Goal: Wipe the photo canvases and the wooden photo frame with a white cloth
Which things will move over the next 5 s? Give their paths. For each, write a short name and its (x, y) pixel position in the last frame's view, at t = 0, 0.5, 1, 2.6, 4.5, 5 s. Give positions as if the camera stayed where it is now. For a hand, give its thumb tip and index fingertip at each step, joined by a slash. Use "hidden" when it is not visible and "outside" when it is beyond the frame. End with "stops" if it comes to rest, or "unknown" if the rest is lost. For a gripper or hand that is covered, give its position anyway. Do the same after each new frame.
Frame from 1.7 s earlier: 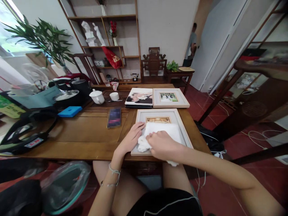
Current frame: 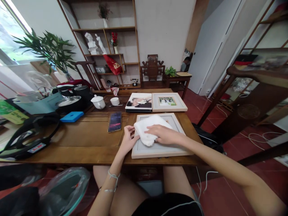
white cloth: (151, 128) (185, 131) (180, 143) (191, 143) stops
wooden frame with golden-toned wedding photo: (158, 133) (147, 128) (135, 123) (218, 120) (167, 101) (167, 100)
wooden frame with green garden wedding photo: (167, 101) (167, 101) (167, 101) (169, 100) (147, 133) (140, 140)
right hand: (160, 137)/(148, 136) (198, 140)/(186, 133) (180, 161)/(170, 141) (234, 138)/(228, 135) (178, 102)/(179, 101) (180, 100)/(179, 102)

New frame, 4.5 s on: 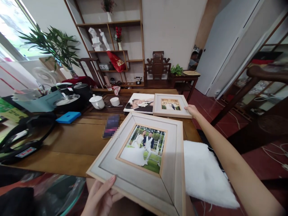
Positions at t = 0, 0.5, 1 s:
white cloth: (203, 170) (203, 170) (197, 169)
wooden frame with green garden wedding photo: (143, 149) (135, 156) (136, 151)
left hand: (122, 178)/(115, 162) (115, 187)/(107, 168) (118, 178)/(113, 168)
right hand: (184, 105)/(184, 105) (186, 105)/(186, 106) outside/(194, 158)

